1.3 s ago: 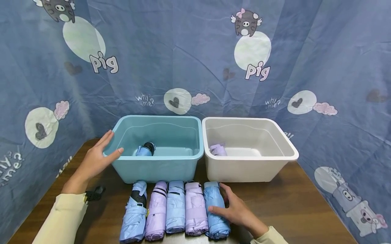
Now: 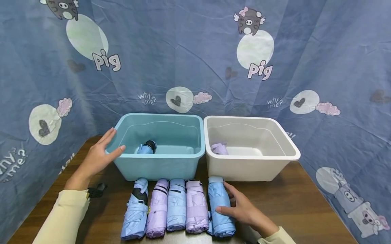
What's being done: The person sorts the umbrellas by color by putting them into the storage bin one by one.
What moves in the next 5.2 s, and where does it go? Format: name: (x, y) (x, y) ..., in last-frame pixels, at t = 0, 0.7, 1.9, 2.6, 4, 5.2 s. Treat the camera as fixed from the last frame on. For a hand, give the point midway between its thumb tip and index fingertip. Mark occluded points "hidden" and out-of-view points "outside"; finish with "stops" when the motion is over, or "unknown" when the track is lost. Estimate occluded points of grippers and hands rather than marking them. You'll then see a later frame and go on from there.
sky blue folded umbrella: (220, 207) (222, 201) (205, 185) (190, 162) (167, 128) (163, 145)
right hand: (214, 193) (215, 186) (199, 170) (185, 149) (165, 119) (162, 139)

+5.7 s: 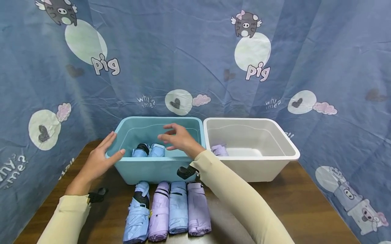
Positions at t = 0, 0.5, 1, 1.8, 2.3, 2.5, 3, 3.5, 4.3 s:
right hand: (155, 131) (172, 145) (185, 160) (197, 176) (197, 183) (196, 188) (193, 196) (190, 197) (187, 198)

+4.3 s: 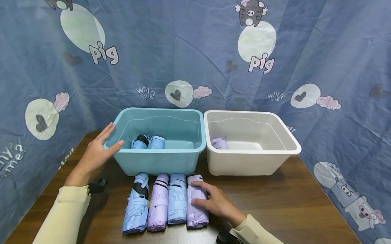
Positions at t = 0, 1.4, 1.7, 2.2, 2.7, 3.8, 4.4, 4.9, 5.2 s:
flat lavender folded umbrella: (197, 201) (213, 194) (217, 193) (230, 184) (239, 163) (247, 128) (245, 127) (244, 132) (243, 135)
right hand: (186, 191) (206, 187) (210, 185) (223, 177) (232, 156) (242, 123) (239, 121) (237, 127) (236, 132)

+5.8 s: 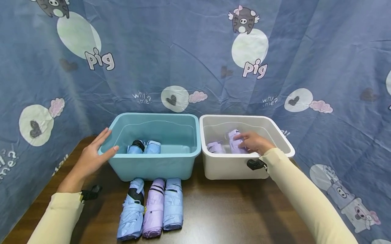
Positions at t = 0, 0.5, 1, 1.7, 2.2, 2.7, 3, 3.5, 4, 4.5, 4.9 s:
flat lavender folded umbrella: (237, 143) (227, 149) stops
pale blue folded umbrella: (173, 203) (173, 203) (173, 203) (173, 203) (173, 203) (173, 203) (173, 203) (173, 204) (174, 206) (180, 205) (185, 204)
right hand: (230, 143) (231, 137) (232, 131) (202, 147) (181, 172) (173, 185) (170, 188) (166, 190) (161, 198) (167, 195) (171, 192)

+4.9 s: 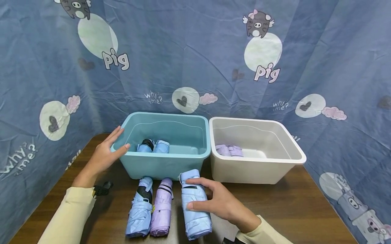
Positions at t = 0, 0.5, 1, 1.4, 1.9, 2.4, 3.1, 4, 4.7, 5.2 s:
pale blue folded umbrella: (195, 205) (195, 176) (182, 139) (177, 129) (175, 132) (177, 139) (181, 143) (175, 148) stops
right hand: (182, 192) (182, 163) (172, 127) (169, 119) (168, 123) (170, 133) (173, 140) (169, 132) (173, 136) (173, 159)

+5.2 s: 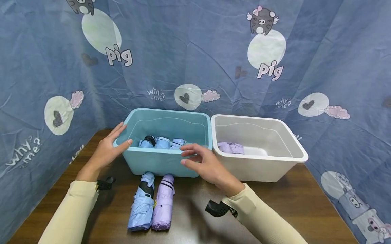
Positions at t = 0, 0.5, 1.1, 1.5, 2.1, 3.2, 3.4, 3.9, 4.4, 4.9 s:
lavender umbrella with black stripes: (164, 202) (164, 202) (164, 202) (163, 203) (166, 202) (198, 195) (206, 190) (230, 171) (253, 138) (261, 129)
right hand: (175, 155) (168, 177) (162, 190) (153, 193) (156, 195) (188, 186) (196, 181) (219, 163) (244, 130) (254, 122)

